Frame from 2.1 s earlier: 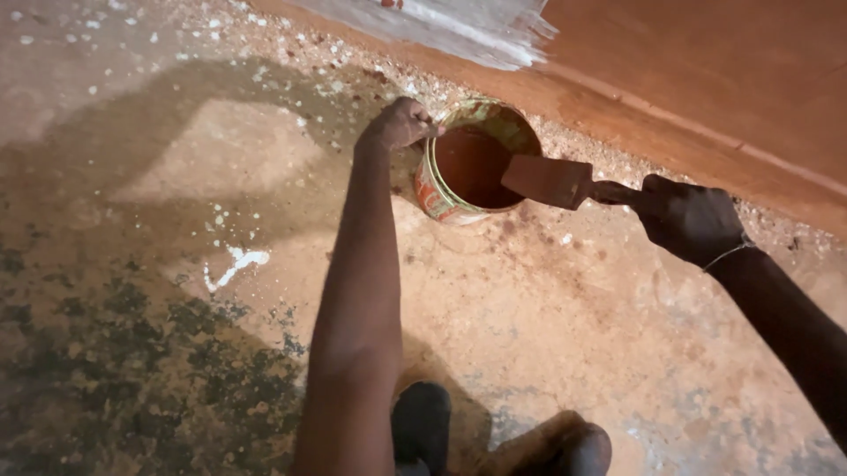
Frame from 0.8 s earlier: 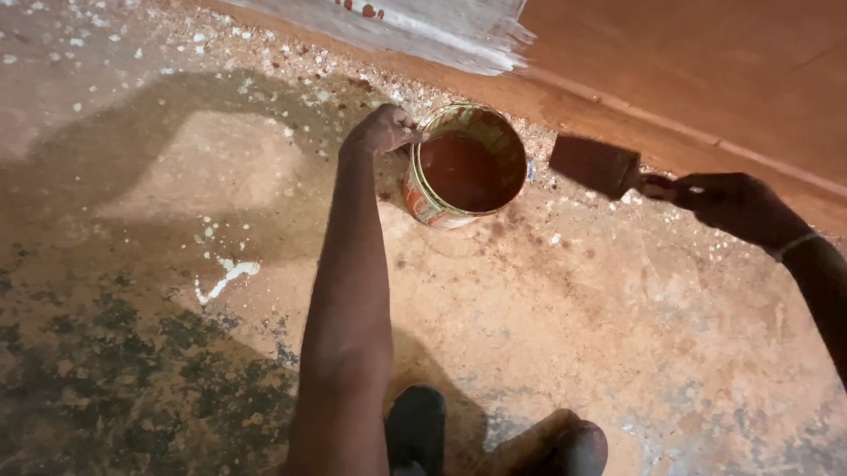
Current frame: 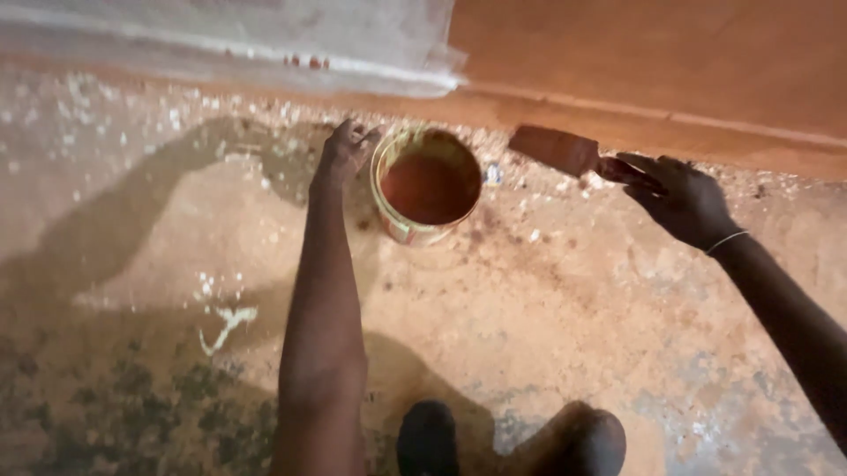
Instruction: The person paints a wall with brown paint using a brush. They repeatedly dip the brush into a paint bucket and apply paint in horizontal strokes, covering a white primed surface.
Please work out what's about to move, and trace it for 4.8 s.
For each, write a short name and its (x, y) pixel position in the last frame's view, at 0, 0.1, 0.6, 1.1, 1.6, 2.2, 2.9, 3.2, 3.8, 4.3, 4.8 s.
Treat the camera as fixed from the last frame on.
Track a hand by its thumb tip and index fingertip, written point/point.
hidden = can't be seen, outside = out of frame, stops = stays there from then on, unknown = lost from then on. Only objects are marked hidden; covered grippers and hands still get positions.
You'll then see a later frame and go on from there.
paint brush with red handle: (586, 159) (584, 122) (496, 9) outside outside outside outside outside outside (476, 6) (611, 17)
left hand: (377, 133)/(364, 133) (369, 115)/(359, 119) (469, 95)/(462, 77) (450, 101)/(440, 63) (455, 90)/(441, 67) (448, 94)/(436, 72) (430, 113)/(426, 88) (437, 100)/(420, 79) (438, 105)/(430, 88) (445, 111)/(439, 97) (470, 104)/(464, 94)
right hand: (629, 188)/(625, 157) (622, 164)/(618, 150) (521, 69)/(511, 90) (478, 18)/(469, 50) (558, 10)/(537, 35) (523, 2)/(500, 41) (439, 26)/(428, 50) (517, 4)/(499, 34) (558, 2)/(532, 30) (498, 50)/(491, 72) (592, 45)/(589, 74)

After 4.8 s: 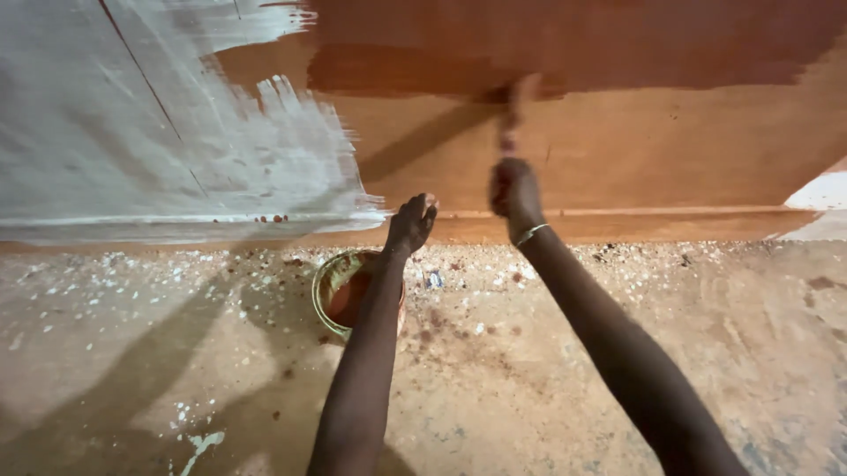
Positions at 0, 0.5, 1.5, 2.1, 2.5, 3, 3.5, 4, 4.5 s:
paint brush with red handle: (510, 136) (605, 132) (519, 115) (543, 124) (368, 144) (350, 141) (449, 111) (490, 109) (429, 100)
left hand: (436, 207)/(431, 199) (443, 203)/(437, 194) (453, 210)/(452, 204) (427, 193)/(417, 174) (431, 209)/(420, 187) (416, 213)/(401, 186) (419, 202)/(411, 191) (423, 201)/(415, 186) (420, 211)/(416, 189)
right hand: (503, 156)/(505, 176) (591, 141)/(581, 159) (514, 135)/(517, 159) (530, 124)/(520, 147) (392, 167)/(382, 177) (368, 160)/(369, 175) (430, 123)/(424, 143) (468, 118)/(453, 136) (425, 122)/(413, 135)

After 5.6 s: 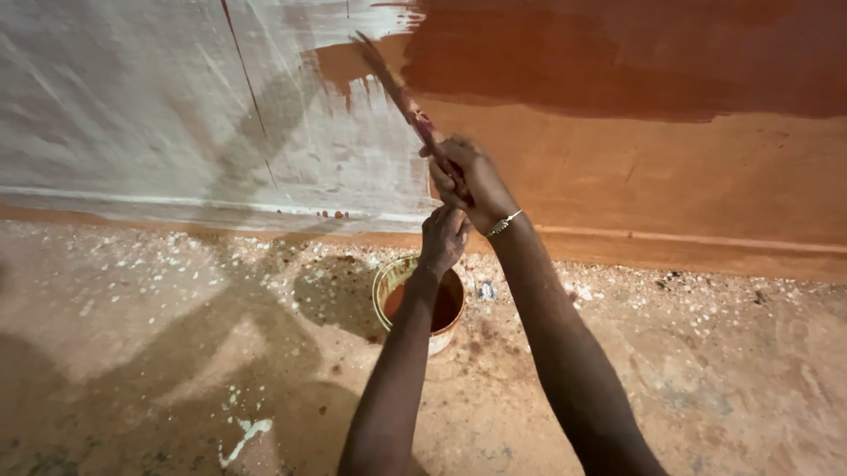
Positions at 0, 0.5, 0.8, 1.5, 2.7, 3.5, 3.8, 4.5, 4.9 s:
paint brush with red handle: (414, 115) (475, 78) (560, 89) (578, 89) (658, 100) (701, 129) (507, 149) (550, 152) (750, 155)
left hand: (470, 219)/(465, 212) (472, 213)/(466, 200) (466, 206)/(459, 191) (464, 204)/(458, 190) (457, 211)/(452, 197) (493, 203)/(485, 187) (503, 208)/(497, 190) (515, 214)/(512, 198) (518, 212)/(516, 195)
right hand: (444, 143)/(430, 158) (484, 118)/(474, 127) (538, 110)/(520, 122) (548, 108)/(536, 120) (643, 115)/(625, 135) (671, 140)/(657, 155) (531, 174)/(528, 190) (574, 179)/(560, 193) (733, 170)/(715, 180)

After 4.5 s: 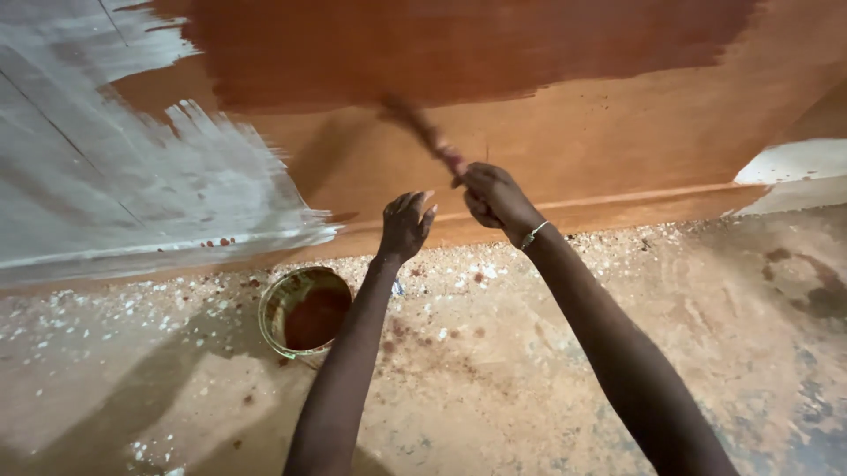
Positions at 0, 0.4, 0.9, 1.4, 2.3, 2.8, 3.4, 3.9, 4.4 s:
paint brush with red handle: (441, 148) (629, 121) (543, 114) (404, 140) (520, 77) (396, 106) (380, 91) (467, 84) (461, 141)
left hand: (433, 210)/(428, 194) (434, 207)/(429, 191) (446, 207)/(440, 191) (437, 209)/(432, 195) (423, 189)/(412, 163) (423, 188)/(415, 166) (420, 186)/(413, 164) (403, 191)/(390, 167) (373, 201)/(357, 180)
right hand: (468, 171)/(459, 187) (617, 137)/(603, 149) (555, 144)/(542, 149) (436, 162)/(429, 173) (505, 109)/(499, 116) (440, 131)/(422, 148) (422, 122)/(414, 133) (459, 120)/(462, 137) (440, 163)/(436, 177)

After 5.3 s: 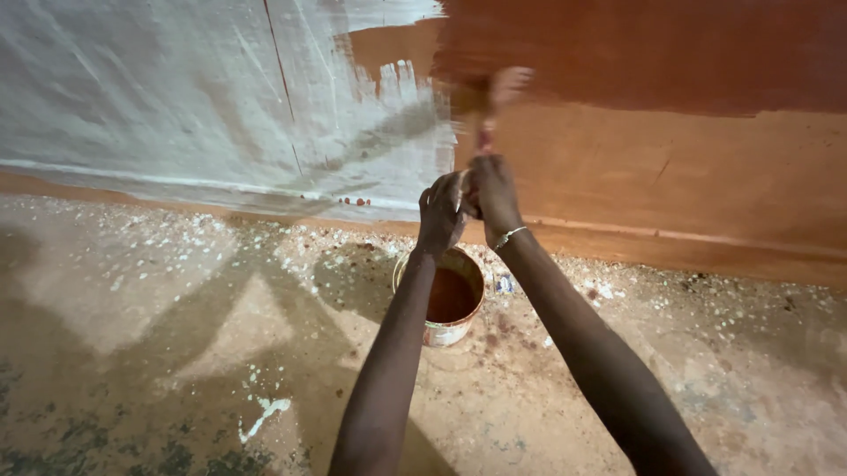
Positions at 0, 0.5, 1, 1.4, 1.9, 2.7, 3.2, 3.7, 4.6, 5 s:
paint brush with red handle: (487, 127) (559, 128) (477, 118) (506, 106) (450, 124) (551, 104) (501, 82) (425, 106) (551, 92) (695, 124)
left hand: (470, 205)/(462, 172) (463, 190)/(456, 170) (464, 189)/(457, 167) (472, 194)/(467, 176) (470, 203)/(465, 177) (467, 190)/(459, 170) (469, 194)/(463, 177) (471, 199)/(472, 190) (509, 190)/(504, 170) (526, 200)/(523, 180)
right hand: (477, 157)/(475, 164) (533, 149)/(525, 163) (484, 154)/(472, 157) (490, 137)/(487, 147) (468, 141)/(475, 163) (527, 127)/(523, 136) (498, 115)/(484, 120) (452, 138)/(435, 146) (586, 129)/(569, 138) (689, 134)/(676, 152)

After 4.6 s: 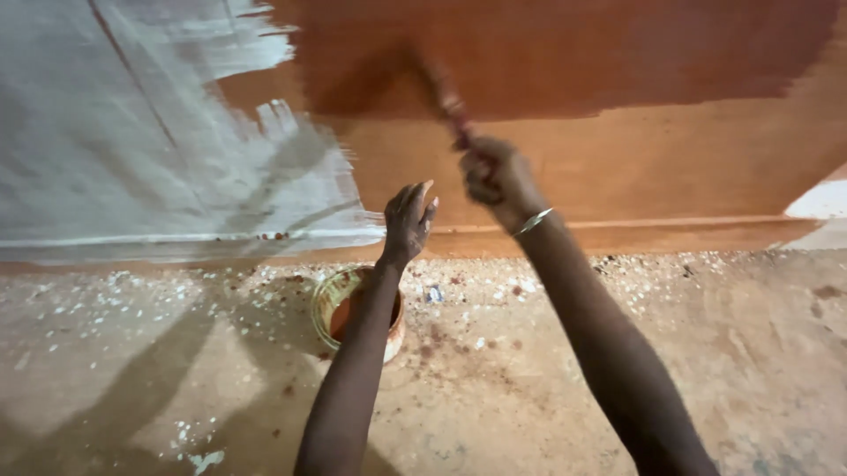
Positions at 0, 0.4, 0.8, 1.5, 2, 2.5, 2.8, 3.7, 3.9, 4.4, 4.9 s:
paint brush with red handle: (450, 106) (590, 121) (450, 148) (410, 161) (657, 146) (595, 133) (683, 141) (587, 125) (484, 146) (601, 118) (671, 103)
left hand: (436, 200)/(429, 182) (458, 206)/(451, 188) (460, 213)/(458, 193) (449, 222)/(448, 198) (462, 208)/(457, 192) (470, 213)/(467, 196) (472, 210)/(469, 194) (481, 200)/(476, 177) (487, 201)/(483, 177) (484, 194)/(477, 173) (487, 194)/(481, 172)
right hand: (487, 137)/(474, 147) (588, 130)/(578, 148) (471, 191)/(461, 189) (444, 191)/(436, 197) (642, 155)/(632, 167) (606, 161)/(597, 167) (670, 151)/(669, 166) (583, 154)/(588, 156) (515, 174)/(510, 172) (604, 139)/(604, 134) (665, 122)/(672, 119)

